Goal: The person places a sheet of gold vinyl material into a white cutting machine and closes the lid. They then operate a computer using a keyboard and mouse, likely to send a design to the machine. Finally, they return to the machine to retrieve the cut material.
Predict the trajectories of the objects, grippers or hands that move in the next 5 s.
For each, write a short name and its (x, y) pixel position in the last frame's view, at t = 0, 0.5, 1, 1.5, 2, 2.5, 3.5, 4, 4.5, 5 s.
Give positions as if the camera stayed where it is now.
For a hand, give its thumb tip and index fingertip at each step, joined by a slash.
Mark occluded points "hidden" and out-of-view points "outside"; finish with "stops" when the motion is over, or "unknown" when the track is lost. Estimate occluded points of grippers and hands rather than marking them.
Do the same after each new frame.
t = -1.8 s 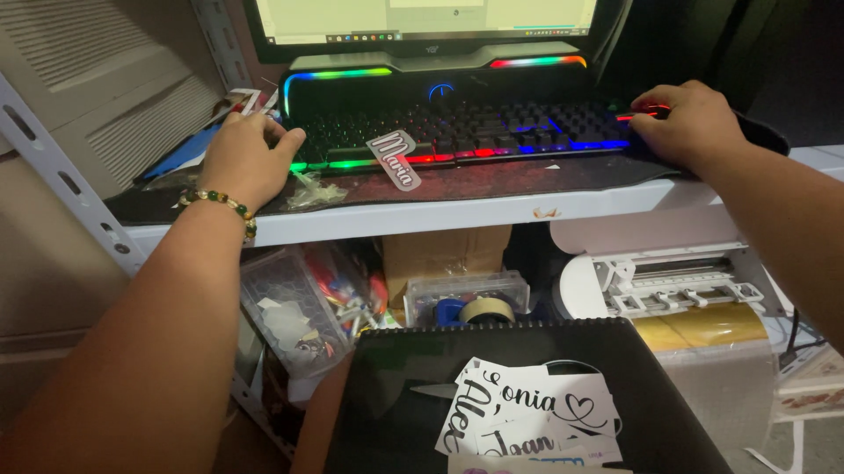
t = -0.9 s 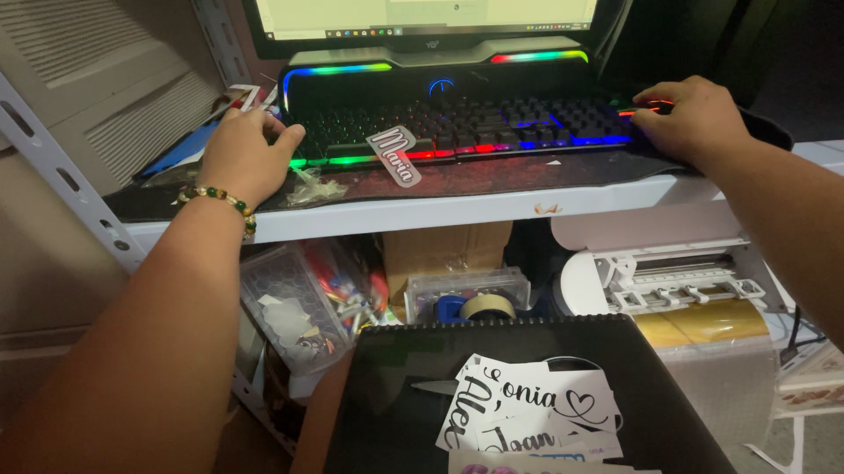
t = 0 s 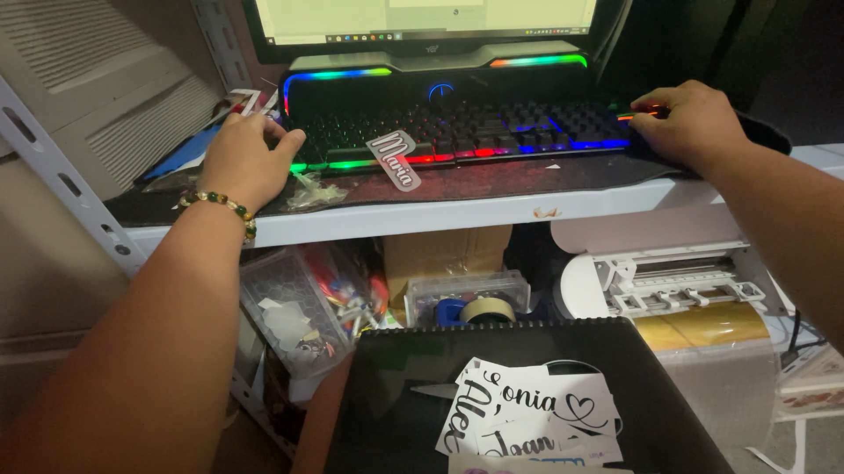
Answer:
left hand: (302, 131)/(286, 146) (291, 145)/(288, 133) (344, 139)/(303, 140) (337, 140)/(293, 127) (337, 141)/(295, 130) stops

